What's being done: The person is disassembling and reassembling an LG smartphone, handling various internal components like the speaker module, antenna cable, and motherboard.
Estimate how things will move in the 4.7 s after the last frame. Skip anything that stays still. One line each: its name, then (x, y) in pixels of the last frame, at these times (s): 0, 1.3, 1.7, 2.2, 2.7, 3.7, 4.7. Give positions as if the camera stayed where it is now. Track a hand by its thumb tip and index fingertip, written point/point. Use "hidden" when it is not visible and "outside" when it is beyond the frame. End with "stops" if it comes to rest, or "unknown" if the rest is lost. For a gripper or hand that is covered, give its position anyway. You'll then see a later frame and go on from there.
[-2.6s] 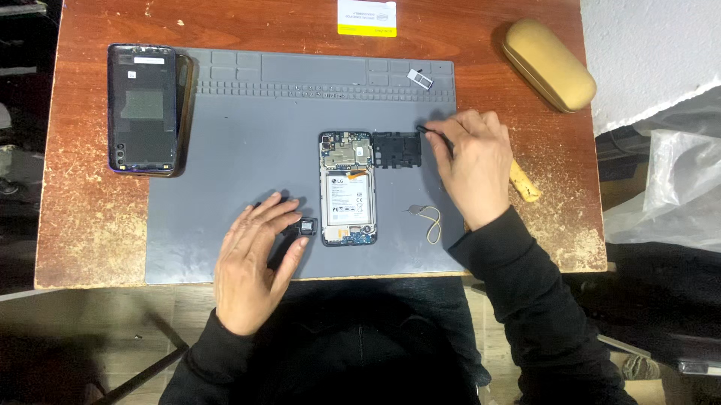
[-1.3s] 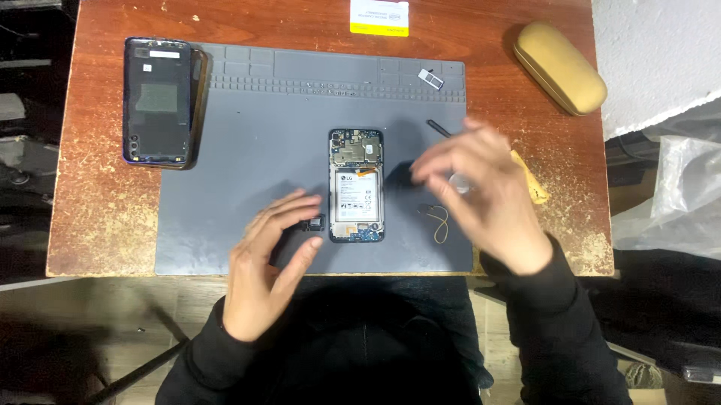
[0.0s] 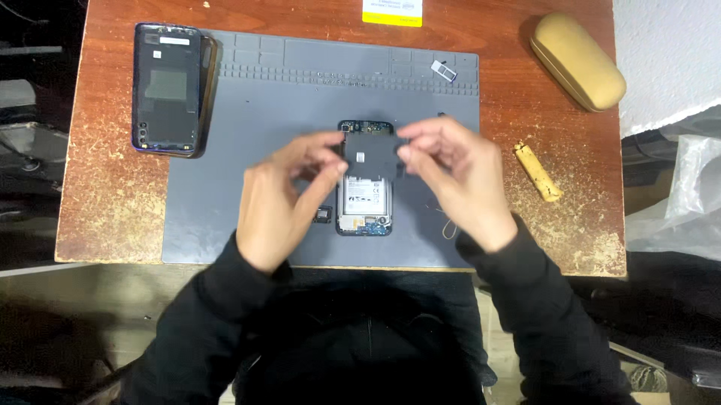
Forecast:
black plastic motherboard cover: (371, 155) (425, 115) (421, 129) (421, 131) stops
small black speaker module: (317, 214) (317, 214) (305, 213) (305, 216) (304, 215) (365, 249) (367, 243)
left hand: (343, 163)/(344, 141) (336, 171)/(327, 155) (306, 228)/(307, 200) (303, 223)/(302, 209) (303, 225)/(303, 206) (354, 260)/(350, 250) (347, 256)/(352, 232)
right hand: (401, 153)/(400, 138) (451, 103)/(451, 95) (442, 116)/(442, 111) (444, 129)/(441, 113) (423, 140)/(424, 108) (384, 256)/(382, 246) (388, 263)/(393, 237)

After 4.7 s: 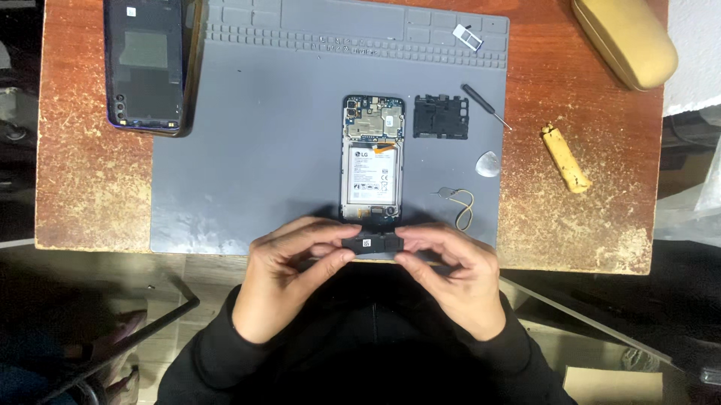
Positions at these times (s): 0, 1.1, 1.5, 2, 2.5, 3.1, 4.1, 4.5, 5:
small black speaker module: (373, 243) (371, 243) (377, 260) (369, 233) (370, 217) stops
left hand: (351, 257)/(357, 231) (351, 246)/(354, 236) (377, 275)/(364, 241) (352, 246)/(354, 225) (354, 228)/(355, 202) (351, 226)/(347, 202) (351, 224)/(345, 203) (347, 218)/(344, 205) (361, 238)/(370, 217)
right hand: (396, 262)/(401, 235) (375, 271)/(388, 253) (392, 258)/(384, 249) (393, 236)/(393, 230) (394, 218)/(393, 210) (394, 228)/(395, 208) stops

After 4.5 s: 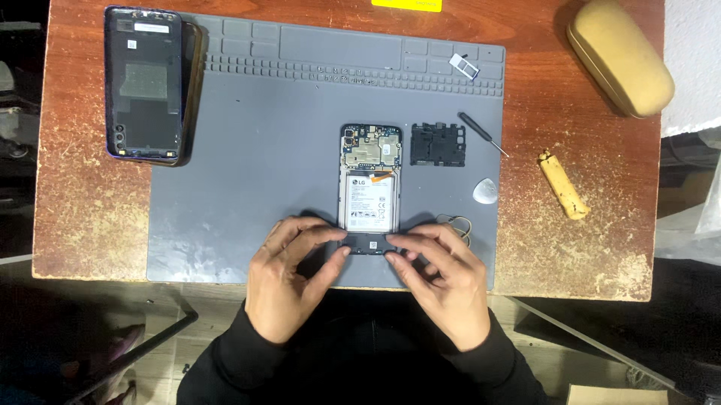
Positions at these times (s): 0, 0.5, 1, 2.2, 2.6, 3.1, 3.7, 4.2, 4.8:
left hand: (344, 248)/(341, 235) (358, 267)/(367, 247) (361, 271)/(369, 248) (387, 292)/(379, 251) (389, 294)/(379, 247) (387, 293)/(379, 246) stops
right hand: (390, 258)/(390, 239) (391, 258)/(391, 240) (394, 258)/(393, 244) (394, 267)/(392, 245) (400, 116)/(392, 116) (368, 81)/(365, 83) (372, 82)/(372, 88) (372, 76)/(374, 87) (384, 115)/(379, 124)

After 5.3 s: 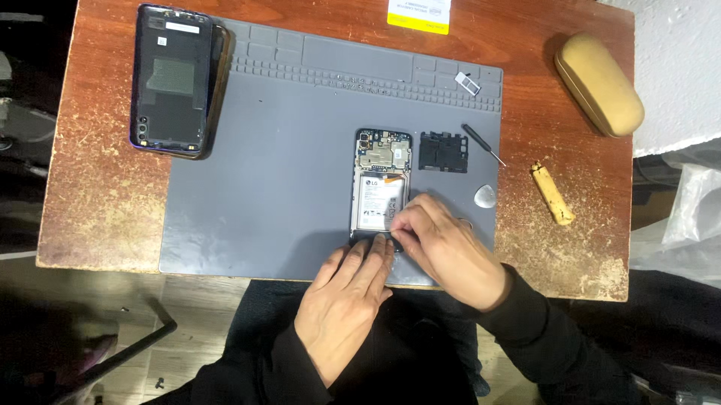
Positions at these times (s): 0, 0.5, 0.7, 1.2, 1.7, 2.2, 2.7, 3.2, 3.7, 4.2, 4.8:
small black screwdriver: (483, 144) (483, 144) (483, 144) (483, 144) (488, 144) (479, 200) (429, 234) (427, 235) (423, 236) stops
right hand: (397, 233)/(403, 230) (402, 234)/(399, 231) (402, 234)/(398, 229) (410, 238)/(405, 228) (487, 155)/(492, 132) (480, 208)/(477, 199) (430, 239)/(439, 232) (428, 240)/(437, 232) (422, 243)/(431, 234) stops

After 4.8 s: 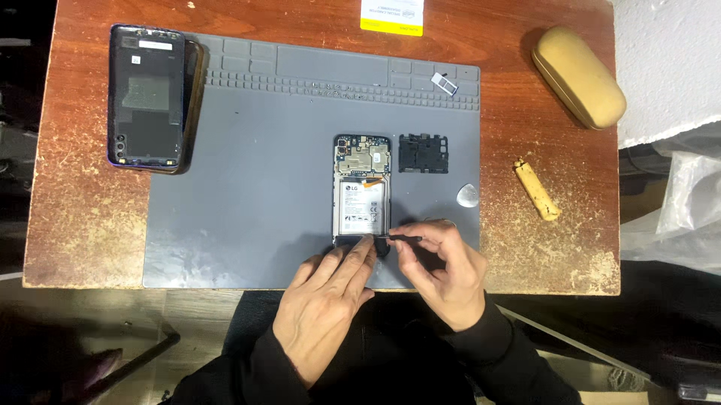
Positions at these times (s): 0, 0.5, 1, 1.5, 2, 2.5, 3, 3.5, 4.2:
small black screwdriver: (398, 237) (383, 240) hidden hidden hidden hidden hidden hidden hidden
left hand: (373, 287)/(372, 248) (373, 291)/(373, 250) (373, 289)/(371, 252) (373, 289)/(372, 251) (372, 289)/(372, 252) (372, 294)/(370, 259) stops
right hand: (398, 245)/(408, 231) (395, 248)/(393, 238) (367, 239)/(395, 242) (399, 234)/(401, 243) (387, 235)/(401, 248) (380, 242)/(392, 247) (384, 239)/(393, 249) (384, 238)/(392, 250) (397, 234)/(395, 251)

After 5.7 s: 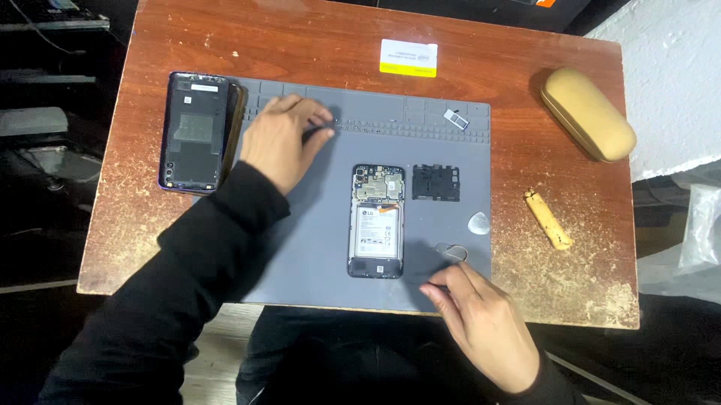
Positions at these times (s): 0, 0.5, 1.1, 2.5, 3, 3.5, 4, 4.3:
small black screwdriver: (434, 286) (430, 287) (439, 277) (429, 249) (434, 250) (413, 258) stops
tiny silver screw: hidden hidden hidden (348, 222) (347, 221) (364, 257) stops
left hand: (328, 130)/(325, 120) (334, 118)/(331, 126) (337, 137)/(333, 145) (342, 222)/(338, 225) (340, 223)/(336, 224) (359, 260)/(356, 257) stops
right hand: (427, 293)/(433, 287) (425, 299)/(434, 295) (430, 285)/(438, 281) (423, 253)/(426, 248) (428, 252)/(432, 247) (410, 261)/(415, 257) stops

